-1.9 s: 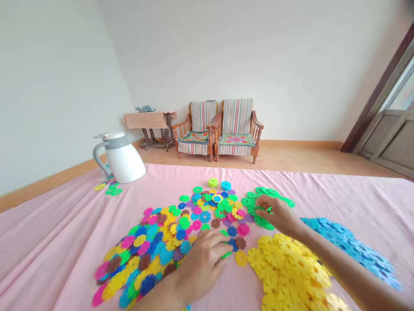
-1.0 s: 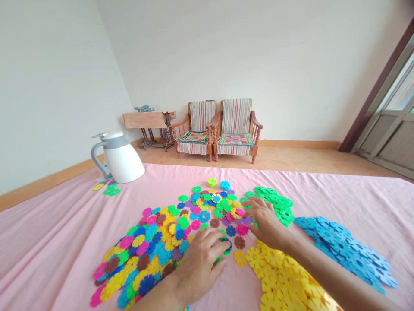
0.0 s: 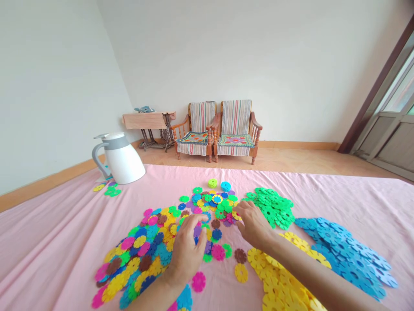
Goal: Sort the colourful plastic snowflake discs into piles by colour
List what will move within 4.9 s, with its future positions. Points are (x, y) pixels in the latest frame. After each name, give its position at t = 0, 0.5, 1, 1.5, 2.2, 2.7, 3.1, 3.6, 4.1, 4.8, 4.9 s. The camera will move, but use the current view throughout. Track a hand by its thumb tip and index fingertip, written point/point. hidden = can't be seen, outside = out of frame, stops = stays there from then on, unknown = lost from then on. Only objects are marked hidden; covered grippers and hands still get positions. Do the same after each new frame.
yellow snowflake disc: (237, 216) (235, 221) (232, 224) (277, 256) hidden hidden hidden hidden hidden hidden hidden
left hand: (203, 228)/(209, 219) (202, 225)/(206, 219) (202, 226)/(207, 221) (214, 239)/(224, 235) (246, 266)/(245, 260) (190, 236)/(190, 243) (204, 207)/(211, 194) (202, 223)/(210, 225) (206, 215)/(213, 215) (201, 210)/(205, 205) (201, 210)/(205, 206)
right hand: (239, 220)/(233, 217) (235, 224)/(235, 222) (229, 225)/(226, 225) (276, 258)/(273, 265) (300, 255)/(293, 252) (299, 257)/(292, 249) (299, 256)/(296, 260) (298, 258)/(295, 258) (300, 255)/(294, 252) (301, 255)/(297, 258) (301, 255)/(297, 259)

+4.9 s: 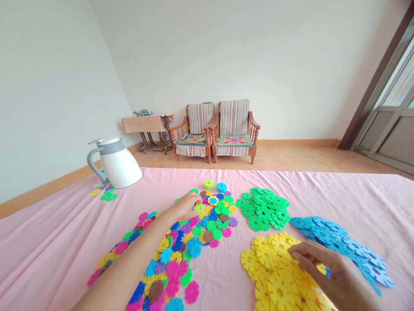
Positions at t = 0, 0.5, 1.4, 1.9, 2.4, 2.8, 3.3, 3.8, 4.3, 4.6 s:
green snowflake disc: (193, 192) (193, 192) hidden hidden (195, 190) (193, 189) (248, 194) hidden hidden hidden
left hand: (196, 212)/(200, 209) (199, 217)/(202, 208) (206, 186)/(207, 181) (212, 180)/(212, 175) (197, 187)/(196, 183) (197, 185)/(196, 183) (249, 193)/(247, 193) (230, 237)/(234, 228) (203, 210)/(209, 209) unknown

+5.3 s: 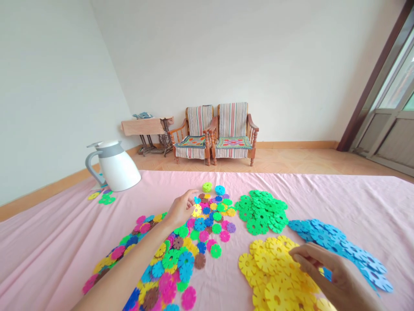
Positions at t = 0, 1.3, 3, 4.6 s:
left hand: (193, 207)/(199, 194) (199, 229)/(208, 222) (196, 221)/(198, 226) (201, 222)/(207, 220)
right hand: (295, 260)/(293, 265) (300, 258)/(296, 258) (330, 237)/(324, 233) (333, 236)/(328, 231)

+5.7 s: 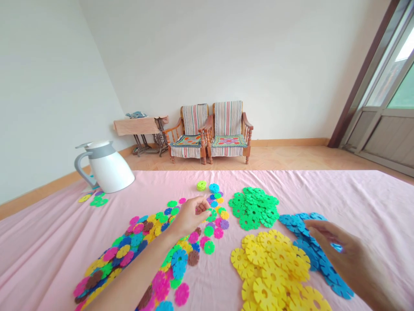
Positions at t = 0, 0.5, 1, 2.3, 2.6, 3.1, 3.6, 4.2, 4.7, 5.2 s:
green snowflake disc: (212, 215) (269, 233) (217, 200) hidden hidden hidden hidden hidden hidden hidden
left hand: (209, 213)/(211, 213) (261, 231)/(262, 228) (215, 202)/(212, 199) (204, 214)/(213, 217) (198, 207)/(207, 208) (199, 220)/(194, 225) (188, 225)/(198, 222) (171, 214)/(180, 209) (176, 215)/(176, 218) (142, 234)/(145, 219)
right hand: (310, 232)/(306, 226) (298, 240)/(293, 235) (323, 227)/(317, 223) (307, 235)/(303, 231) (307, 235)/(302, 231) (308, 235)/(304, 231) (305, 237)/(302, 234) (304, 238)/(301, 235) stops

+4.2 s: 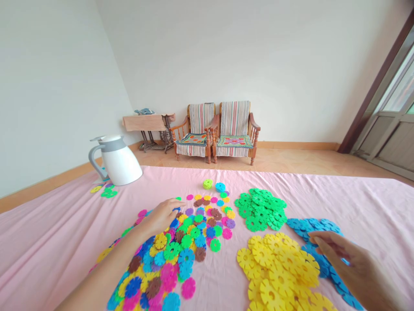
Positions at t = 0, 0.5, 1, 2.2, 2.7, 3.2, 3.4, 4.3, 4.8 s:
heap of mixed-colour snowflake discs: (165, 247) (165, 248) (164, 248) hidden (183, 246) stops
left hand: (178, 210)/(187, 205) (182, 211)/(182, 214) (150, 226)/(153, 212) unknown

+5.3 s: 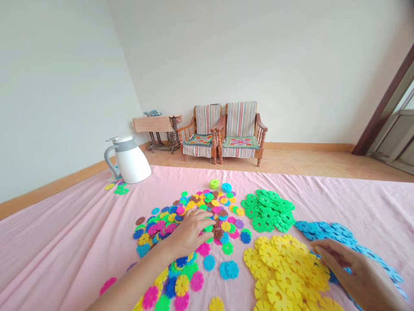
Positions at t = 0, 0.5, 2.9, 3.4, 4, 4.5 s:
green snowflake disc: hidden hidden hidden (202, 205) (249, 200) hidden
left hand: (212, 233)/(217, 227) (204, 215)/(212, 208) (191, 228)/(195, 230) (198, 201)/(199, 210) (244, 202)/(244, 204) (228, 218)/(236, 218)

